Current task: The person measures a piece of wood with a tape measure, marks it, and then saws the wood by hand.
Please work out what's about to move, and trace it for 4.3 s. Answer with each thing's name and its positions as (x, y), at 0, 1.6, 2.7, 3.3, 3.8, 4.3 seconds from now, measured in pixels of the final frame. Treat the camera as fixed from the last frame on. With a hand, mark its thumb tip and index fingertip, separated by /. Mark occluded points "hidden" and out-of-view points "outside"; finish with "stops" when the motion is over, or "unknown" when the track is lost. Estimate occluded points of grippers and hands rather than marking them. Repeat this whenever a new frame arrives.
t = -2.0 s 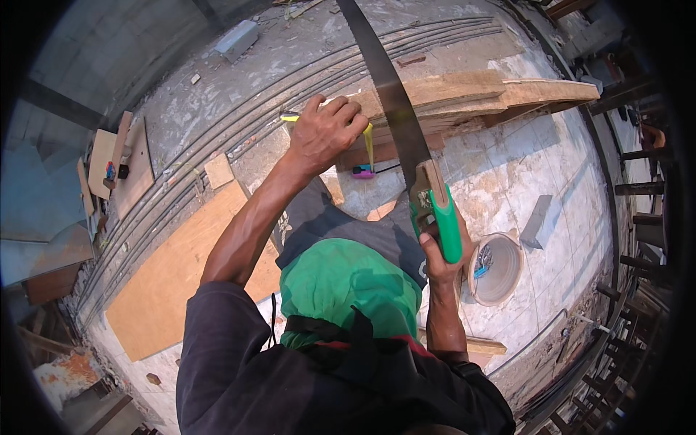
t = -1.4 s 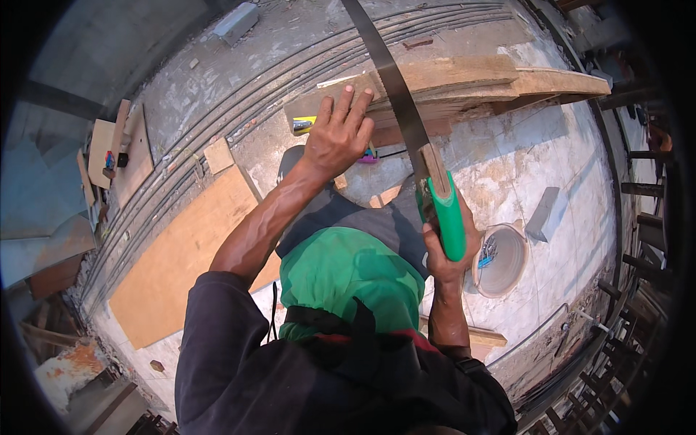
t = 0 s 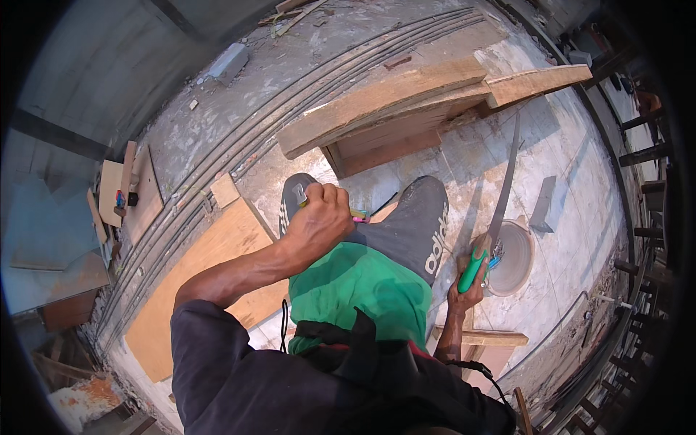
hand saw with green handle: (499, 212) (452, 221) (450, 198) stops
blue and pink tape measure: (355, 217) (297, 182) (434, 258) (433, 257) (456, 262) (454, 270)
narrow wooden plank: (381, 98) (381, 98) (381, 98) (381, 98) (385, 96) (357, 39)
wood-framed plywood panel: (389, 139) (389, 139) (389, 139) (389, 139) (389, 139) (372, 106)
left hand: (328, 215)/(322, 205) (323, 206)/(319, 203) (273, 236)/(272, 233) (282, 215)/(281, 213) (358, 130)/(345, 91) (316, 72)/(308, 53)
right hand: (467, 271)/(488, 258) (441, 260)/(447, 248) (425, 261)/(441, 244) (433, 263)/(448, 240) (459, 255)/(452, 249) (460, 261)/(453, 258)

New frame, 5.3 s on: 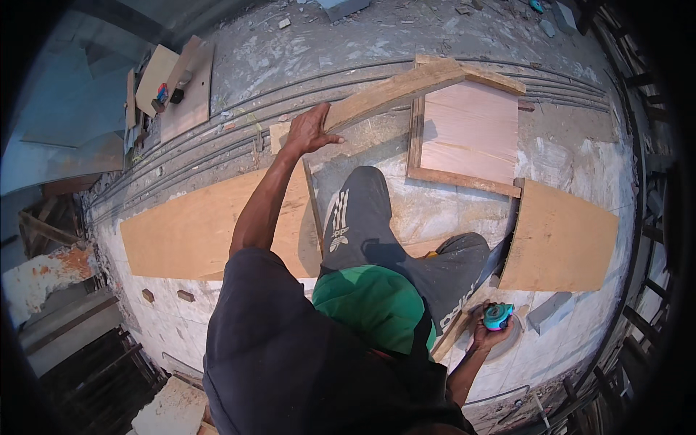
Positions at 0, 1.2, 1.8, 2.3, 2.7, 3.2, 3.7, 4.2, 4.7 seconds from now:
blue and pink tape measure: (497, 316) (365, 245) (370, 287) (361, 256) (314, 259) (299, 264) (262, 270) (274, 287) (252, 236)
narrow wooden plank: (386, 95) (326, 223) (331, 196) (323, 224) (312, 232) stops
left hand: (341, 143)/(325, 115) (306, 235)/(308, 211) (294, 207)/(295, 195) (313, 233)/(302, 212) (328, 272)/(320, 248) (302, 270)/(304, 257) (276, 262)/(277, 266) (289, 286)/(292, 286) (256, 244)/(257, 234)
right hand: (509, 316)/(502, 302) (363, 239)/(359, 233) (364, 287)/(360, 276) (366, 240)/(359, 242) (326, 249)/(327, 250) (320, 258)/(329, 255) (327, 232)/(327, 222) (344, 240)/(326, 237) (329, 220)/(323, 213)

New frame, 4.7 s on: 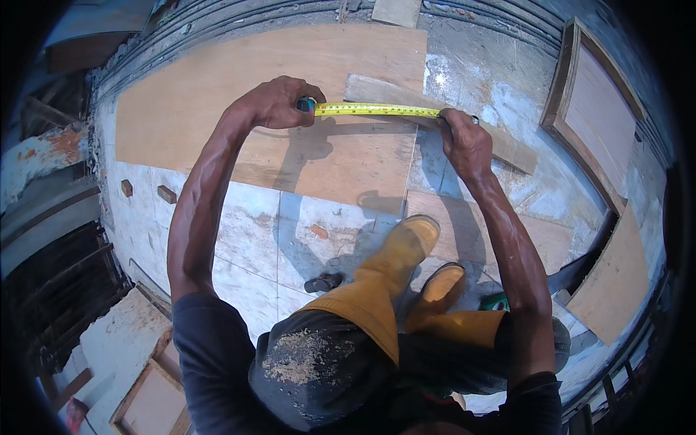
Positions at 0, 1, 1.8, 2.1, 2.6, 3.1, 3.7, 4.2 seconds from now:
blue and pink tape measure: (306, 105) (320, 79) (301, 115) (293, 151) (285, 155) (297, 141) (307, 132) (305, 135)
left hand: (307, 120)/(312, 107) (325, 81)/(338, 76) (319, 112)/(327, 110) (314, 138)/(312, 138) (303, 148)/(311, 144) (313, 133)/(319, 130) stops
right hand: (442, 128)/(440, 113) (440, 124)/(444, 115) (432, 140)/(435, 129) (430, 143)/(431, 133) (460, 138)/(463, 129) (445, 135)/(447, 126) stops

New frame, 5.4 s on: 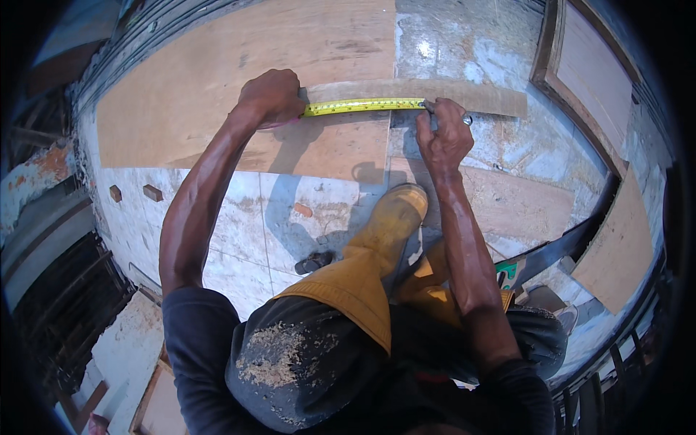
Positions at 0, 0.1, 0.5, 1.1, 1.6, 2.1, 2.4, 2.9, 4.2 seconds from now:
blue and pink tape measure: (285, 117) (287, 120) (289, 124) (289, 121) (292, 116) (295, 115) (298, 129) (282, 128) (297, 127)
left hand: (293, 108)/(291, 100) (295, 110)/(291, 106) (301, 108)/(296, 108) (301, 106)/(299, 105) (301, 104)/(297, 103) (301, 107)/(298, 100) (303, 124)/(300, 120) stops

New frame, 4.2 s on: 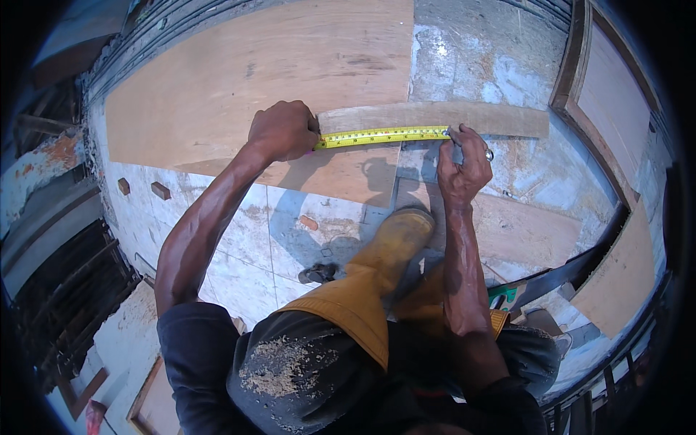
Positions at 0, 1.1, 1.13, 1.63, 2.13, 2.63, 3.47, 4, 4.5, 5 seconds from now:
hand saw with green handle: (551, 278) (551, 278) (551, 278) (551, 278) (551, 278) (545, 280) (611, 315) (516, 127) (474, 141) (463, 150)
blue and pink tape measure: (304, 147) (260, 128) (256, 126) (239, 142) stops
narrow wooden plank: (435, 116) (435, 116) (435, 116) (441, 113) (439, 101) (448, 103) (435, 80) stops
left hand: (308, 141)/(311, 138) (282, 123)/(266, 123) (272, 118)/(259, 117) (321, 112)/(303, 83) (399, 126)/(429, 114) (404, 124)/(432, 114) (393, 87)/(432, 81) (423, 96)/(431, 70) (436, 82)/(417, 57) (431, 60)/(419, 56)
right hand: (453, 140)/(455, 131) (395, 162)/(404, 146) (408, 155)/(418, 139) (535, 117)/(542, 115) (518, 316)/(515, 313) (473, 294)/(495, 291) (537, 416)/(567, 392) (509, 250)/(544, 199) (448, 249)/(483, 213) (436, 252)/(468, 217)

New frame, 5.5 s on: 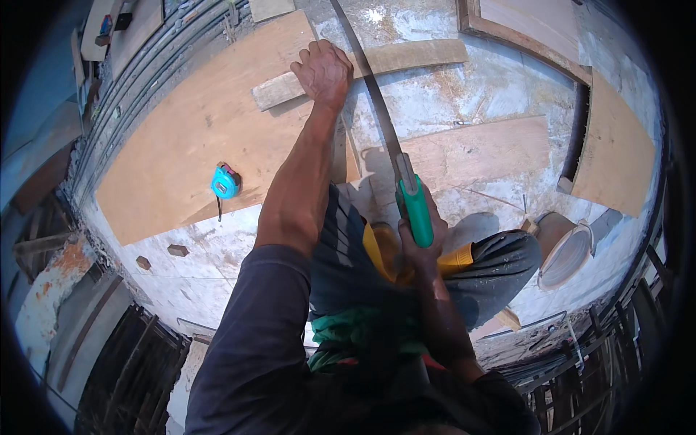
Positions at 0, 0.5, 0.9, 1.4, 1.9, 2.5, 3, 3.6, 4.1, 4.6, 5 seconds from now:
hand saw with green handle: (384, 120) (389, 111) (387, 89) (389, 105) (395, 121) (391, 101) (377, 78) (380, 86) (382, 107) (391, 128) (389, 125)
right hand: (404, 216)/(420, 174) (414, 215)/(428, 172) (416, 195)/(428, 151) (414, 209)/(427, 167) (421, 208)/(432, 171) (417, 191)/(427, 150) (401, 158)/(410, 114) (399, 173)/(411, 135) (406, 195)/(420, 157) (411, 222)/(425, 185) (408, 214)/(418, 180)

